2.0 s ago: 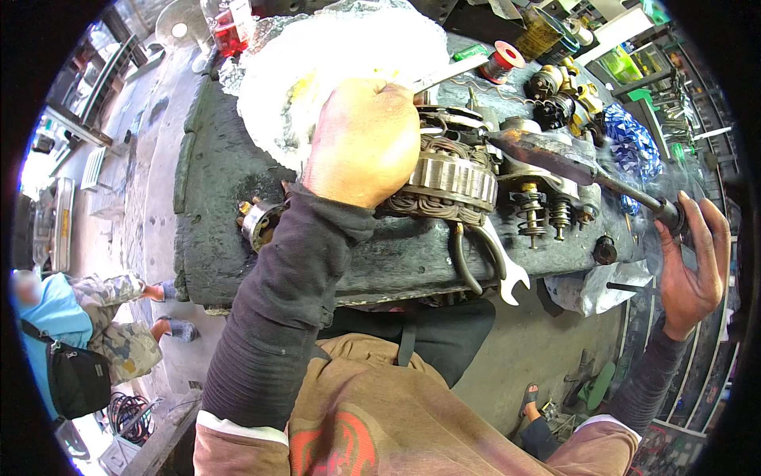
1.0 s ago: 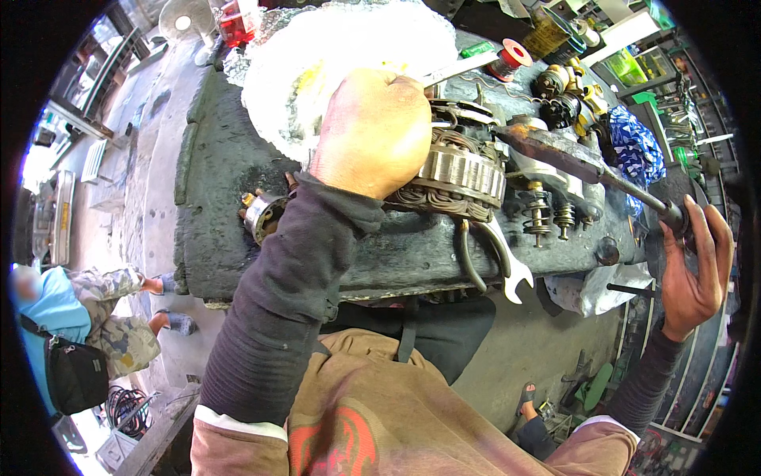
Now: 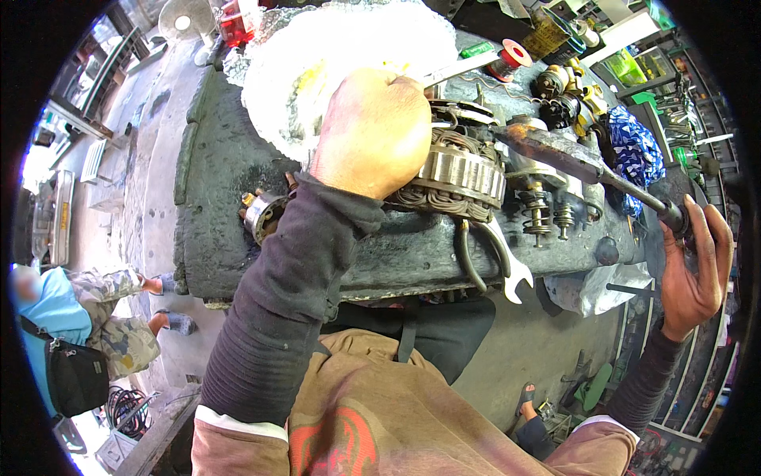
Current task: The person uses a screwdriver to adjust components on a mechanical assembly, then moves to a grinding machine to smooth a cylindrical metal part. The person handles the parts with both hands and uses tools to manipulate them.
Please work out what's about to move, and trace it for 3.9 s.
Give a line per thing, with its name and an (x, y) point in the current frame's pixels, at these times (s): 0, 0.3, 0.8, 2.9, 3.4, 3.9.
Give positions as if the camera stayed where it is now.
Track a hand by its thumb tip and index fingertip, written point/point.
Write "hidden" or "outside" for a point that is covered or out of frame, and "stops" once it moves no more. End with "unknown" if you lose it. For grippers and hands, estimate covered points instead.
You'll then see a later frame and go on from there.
large soldering iron with black handle: (606, 176) (629, 188) (627, 190) hidden hidden (668, 147)
flat silver solder bar: (455, 69) (457, 68) (446, 78) (454, 76) (452, 76) (446, 84)
alternator stator with copper windings: (453, 169) (452, 170) (436, 186) (445, 188) (442, 188) (439, 194)
left hand: (421, 113)/(411, 109) (414, 109)/(412, 104) (407, 93)/(415, 120) (404, 93)/(418, 120) (404, 92)/(410, 120) (401, 95)/(410, 129)
right hand: (674, 229)/(690, 199) (673, 238)/(696, 210) (647, 248)/(672, 223) unknown

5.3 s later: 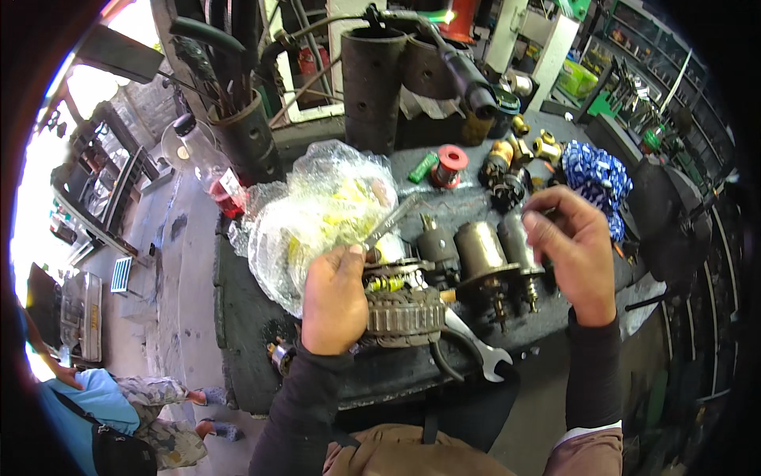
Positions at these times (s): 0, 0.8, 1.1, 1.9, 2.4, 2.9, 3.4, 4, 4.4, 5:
needle-nose pliers with black and orange handles: (449, 350) (451, 341) (478, 336) hidden hidden hidden (550, 311) (524, 300) stops
flat silver solder bar: (388, 223) (384, 218) (380, 221) (346, 227) (330, 229) (372, 227) (406, 222) (409, 223) stops
alternator stator with copper windings: (401, 312) (396, 310) (390, 312) (375, 324) (370, 329) (392, 321) (420, 317) (429, 315) stops
left hand: (357, 244)/(374, 260) (355, 243)/(373, 257) (348, 247)/(364, 263) (330, 254)/(341, 271) (323, 257)/(329, 275) (347, 247)/(359, 272) (372, 248)/(384, 266) (382, 251)/(391, 265) stops
right hand: (526, 216)/(525, 209) (446, 378)/(461, 352) (494, 381)/(503, 353) unknown

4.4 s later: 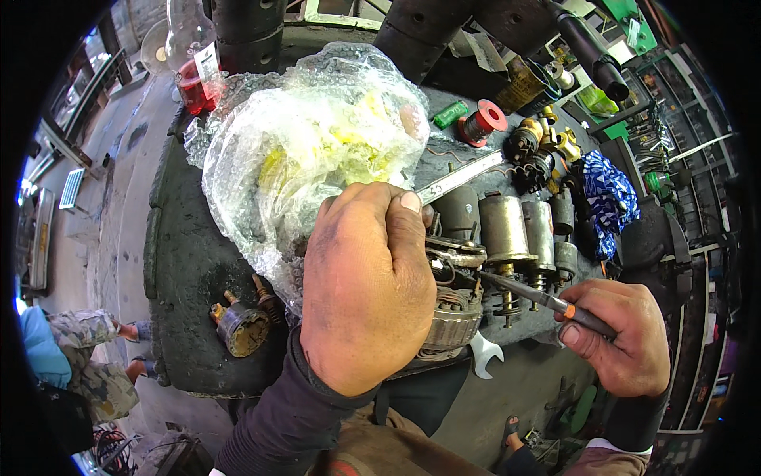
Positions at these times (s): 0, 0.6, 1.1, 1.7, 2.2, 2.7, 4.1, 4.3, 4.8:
needle-nose pliers with black and orange handles: (556, 306) (555, 305) (569, 304) (504, 321) (544, 333) (551, 314) (554, 298) (559, 298) (555, 292)
flat silver solder bar: (457, 178) (460, 178) (451, 173) (494, 200) (508, 224) (502, 218) (501, 219) (488, 206) (491, 220)
left hand: (408, 202)/(409, 228) (406, 201)/(411, 227) (398, 201)/(406, 223) (436, 220)/(427, 224) (450, 211)/(436, 218) (449, 206)/(435, 216) (452, 194)/(440, 212) (434, 184)/(426, 200) (447, 187)/(435, 213)
right hand: (557, 338)/(574, 321) (556, 339)/(573, 320) (565, 346)/(567, 336) (450, 351)/(485, 341) (530, 368)/(555, 358) (560, 358)/(590, 348) (579, 340)/(602, 329) (580, 338)/(604, 325) (583, 333)/(602, 321)

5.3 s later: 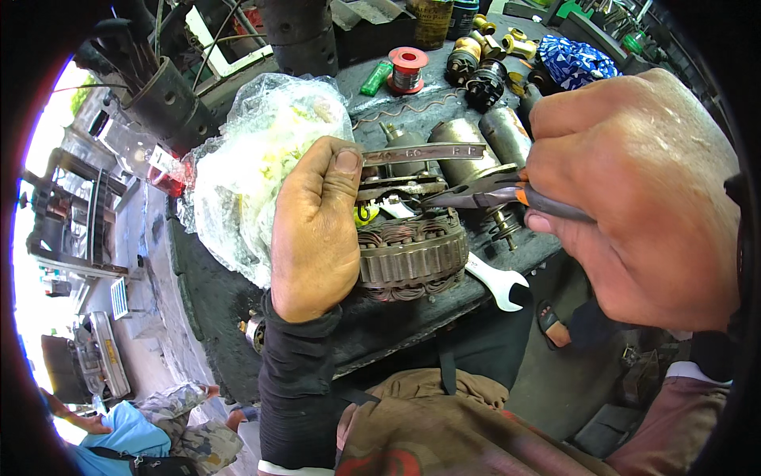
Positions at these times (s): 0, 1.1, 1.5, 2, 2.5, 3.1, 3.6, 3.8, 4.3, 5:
needle-nose pliers with black and orange handles: (505, 192) (506, 199) (505, 205) (484, 221) (482, 229) (481, 232) (490, 221) (496, 218) (499, 213) (526, 134)
flat silver solder bar: (419, 152) (418, 158) (406, 163) (388, 181) (390, 187) (402, 183) (419, 168) (421, 163) (424, 156) (415, 153)
alternator stator with copper windings: (408, 248) (407, 251) (402, 256) (395, 264) (400, 261) (402, 260) (412, 256) (412, 256) (415, 252) (413, 245)
left hand: (354, 147)/(370, 166) (353, 156)/(364, 175) (341, 158)/(356, 174) (331, 172)/(343, 188) (341, 170)/(349, 187) (342, 173)/(352, 189) (357, 169)/(364, 185) (360, 167)/(367, 184) (365, 162)/(369, 179) (363, 163)/(367, 177)
right hand: (564, 222)/(586, 210) (551, 231)/(560, 207) (551, 249)/(564, 229) (546, 270)/(563, 249) (546, 259)/(566, 260) (539, 280)/(565, 257) (537, 271)/(554, 245) (543, 267)/(559, 244) (542, 250)/(557, 237) (531, 137)/(550, 132)

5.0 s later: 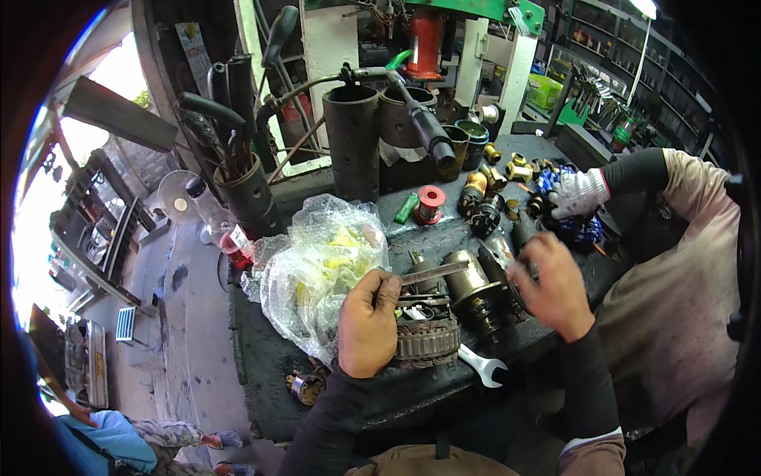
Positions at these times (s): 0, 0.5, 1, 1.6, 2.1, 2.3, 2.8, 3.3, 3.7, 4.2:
large soldering iron with black handle: (416, 111) (446, 114) (562, 233) (562, 231) (561, 255) (546, 274) (516, 286) (513, 280) (524, 272) (527, 274)
needle-nose pliers with black and orange handles: (504, 262) (507, 291) stops
flat silver solder bar: (432, 274) (432, 264) (432, 262) (436, 258) stops
alternator stator with copper windings: (424, 336) (425, 331) (428, 335) (432, 334) (434, 332) (437, 331) stops
left hand: (397, 278)/(398, 287) (399, 275)/(400, 284) (399, 275)/(403, 288) (400, 272)/(405, 287) (402, 270)/(404, 283) (404, 268)/(406, 282) stops
right hand: (512, 260)/(528, 254) (452, 122)/(450, 137) (617, 261)/(617, 224) (633, 249)/(625, 205) (645, 270)/(627, 218) (639, 282)/(617, 230) (611, 272)/(580, 256) (572, 211)/(548, 214) (470, 208)/(439, 211) (459, 205)/(428, 207)

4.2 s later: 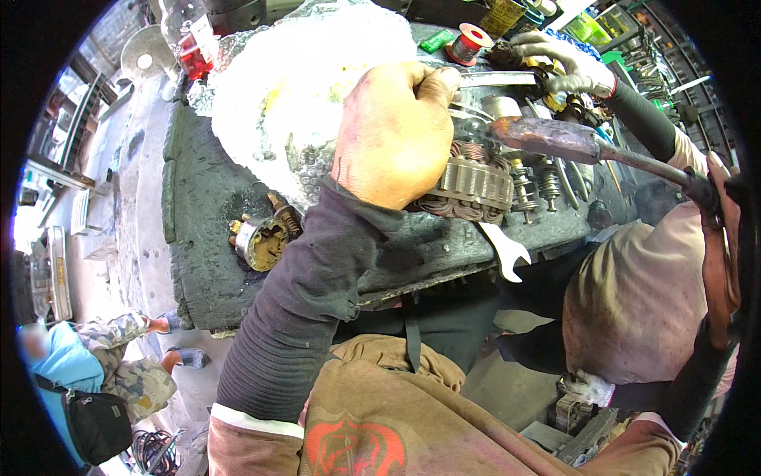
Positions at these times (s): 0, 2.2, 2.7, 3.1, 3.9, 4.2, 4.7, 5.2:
large soldering iron with black handle: (612, 152) (646, 140) (641, 134) (658, 161) (616, 173) (617, 170) (617, 169) (637, 177)
flat silver solder bar: (492, 80) (491, 88) (493, 84) (499, 85) (500, 87) (504, 87) stops
alternator stator with copper windings: (471, 180) (463, 187) (464, 183) (469, 189) (476, 191) stops
left hand: (450, 77)/(434, 98) (447, 84)/(437, 97) (446, 80)/(436, 101) (451, 84)/(436, 104) (460, 84)/(440, 103) stops
right hand: (536, 42)/(502, 22) (702, 206)/(711, 163) (701, 198)/(707, 152) (715, 228)/(724, 184) (707, 236)/(716, 190) (711, 231)/(714, 187) (715, 232)/(716, 187) (716, 212)/(722, 192)

